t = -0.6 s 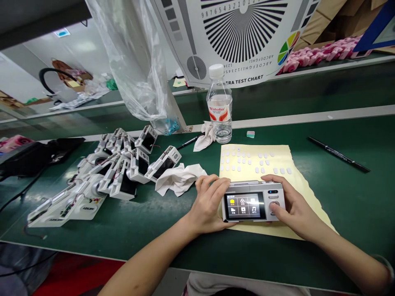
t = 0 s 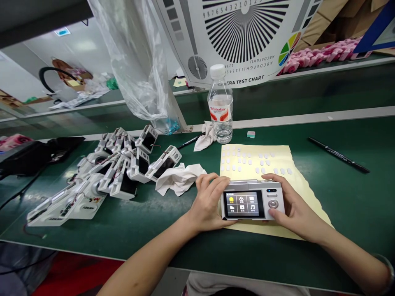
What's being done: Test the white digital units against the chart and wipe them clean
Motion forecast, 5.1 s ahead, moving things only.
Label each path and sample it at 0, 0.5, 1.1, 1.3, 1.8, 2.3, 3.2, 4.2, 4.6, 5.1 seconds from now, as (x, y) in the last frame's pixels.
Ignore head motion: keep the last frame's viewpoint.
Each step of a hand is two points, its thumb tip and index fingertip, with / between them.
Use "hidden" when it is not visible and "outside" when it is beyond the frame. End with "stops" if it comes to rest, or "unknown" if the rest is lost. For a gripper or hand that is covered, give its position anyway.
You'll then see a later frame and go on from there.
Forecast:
white digital camera: (253, 201) (253, 201) (253, 201) (253, 202) (253, 202) (255, 204) (255, 205) (250, 196) (252, 195) (241, 187)
left hand: (240, 213)/(231, 183) (238, 212)/(231, 183) (239, 213)/(232, 182) (239, 213)/(233, 183) (239, 214)/(232, 183) (241, 218)/(235, 184) (242, 218)/(235, 185) (242, 217)/(225, 188) (247, 218)/(228, 191) (240, 204)/(220, 181)
right hand: (265, 210)/(262, 178) (265, 210)/(262, 179) (266, 200)/(261, 179) (268, 199)/(261, 179) (268, 197)/(262, 179) (273, 187)/(262, 185) (273, 186)/(263, 186) (273, 202)/(262, 169) (274, 197)/(261, 169) (263, 187)/(262, 173)

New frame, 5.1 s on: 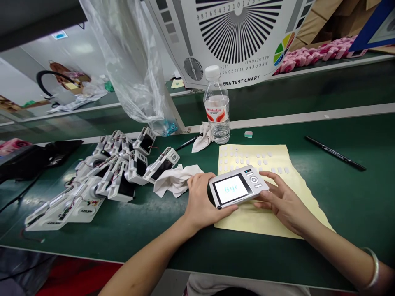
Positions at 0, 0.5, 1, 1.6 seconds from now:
white digital camera: (238, 187) (238, 187) (231, 184) (243, 200)
left hand: (237, 204)/(217, 181) (237, 204)/(214, 178) (234, 202)/(208, 179) (243, 221)/(221, 187)
right hand: (259, 187)/(259, 173) (264, 190)/(259, 182) (258, 196)/(260, 202) (270, 194)/(262, 163)

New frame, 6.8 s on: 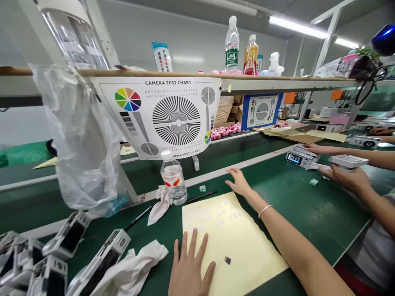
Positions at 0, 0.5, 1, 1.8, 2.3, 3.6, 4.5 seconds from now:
white digital camera: (297, 160) (282, 163) (266, 168) (251, 189) (249, 193) (203, 244) (207, 239)
white digital camera: (303, 155) (290, 157) (276, 160) (258, 178) stops
small black memory card: (228, 260) (228, 260) (228, 260) (228, 260) (228, 260) (225, 247) hidden
right hand: (227, 178)/(227, 172) (285, 165)/(304, 159) (272, 168)/(276, 165) (258, 189)/(261, 185) (253, 190)/(252, 185) (223, 249)/(233, 243) (224, 237)/(217, 220)

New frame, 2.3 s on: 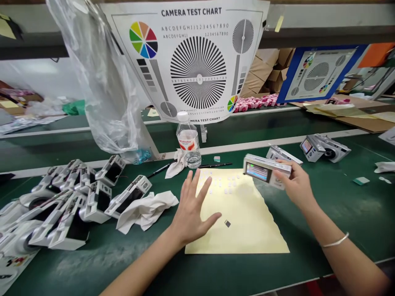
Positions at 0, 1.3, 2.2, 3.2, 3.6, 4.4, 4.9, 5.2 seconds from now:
white digital camera: (267, 172) (206, 205) (209, 203) (209, 204) (209, 204) (211, 206) (209, 206) (206, 209)
small black memory card: (228, 224) (226, 214) hidden (229, 210) (228, 208) hidden hidden hidden
left hand: (216, 208)/(213, 179) (208, 224)/(194, 203) (216, 227)/(204, 210) (214, 225)/(206, 213) (214, 226)/(205, 213) (218, 226)/(206, 214) (215, 226)/(205, 205) (210, 227)/(197, 196)
right hand: (271, 171)/(272, 165) (224, 214)/(236, 213) (227, 206)/(224, 190) (225, 213)/(219, 188) (226, 210)/(218, 188) (228, 208)/(220, 192) (228, 205)/(220, 182) (226, 215)/(221, 190)

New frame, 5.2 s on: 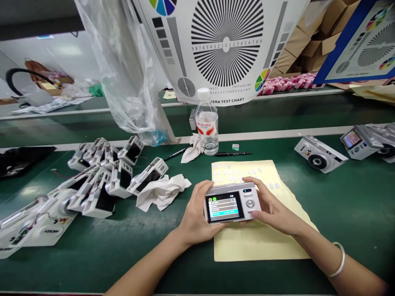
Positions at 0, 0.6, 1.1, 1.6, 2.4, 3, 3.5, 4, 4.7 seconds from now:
right hand: (249, 211)/(242, 181) (250, 213)/(246, 186) stops

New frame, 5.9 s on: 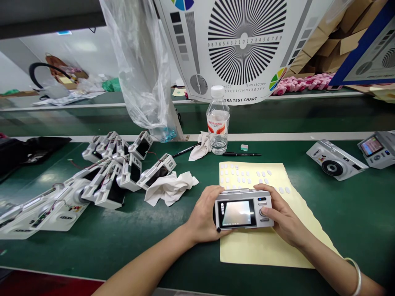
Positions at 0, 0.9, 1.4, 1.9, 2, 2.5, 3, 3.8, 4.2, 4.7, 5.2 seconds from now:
white digital camera: (244, 210) (245, 212) (245, 212) (246, 212) (245, 212) (245, 212) (245, 211) (245, 211) (245, 211) (247, 210) (251, 221)
left hand: (236, 227)/(227, 190) (237, 229)/(230, 192) (237, 228)/(230, 192) (238, 229)/(230, 192) (238, 229)/(230, 192) (237, 228)/(229, 192) (236, 228)/(228, 191) (236, 228)/(229, 191) (235, 227)/(228, 191) (234, 224)/(242, 195) (239, 245)/(243, 211)
right hand: (258, 204)/(255, 188) (258, 204)/(254, 189) (258, 202)/(254, 192) (258, 202)/(254, 193) (258, 202)/(255, 193) (260, 203)/(253, 191) (260, 202)/(254, 191) (260, 201)/(254, 192) (260, 200)/(253, 189) (262, 196)/(252, 189) (266, 205)/(252, 189)

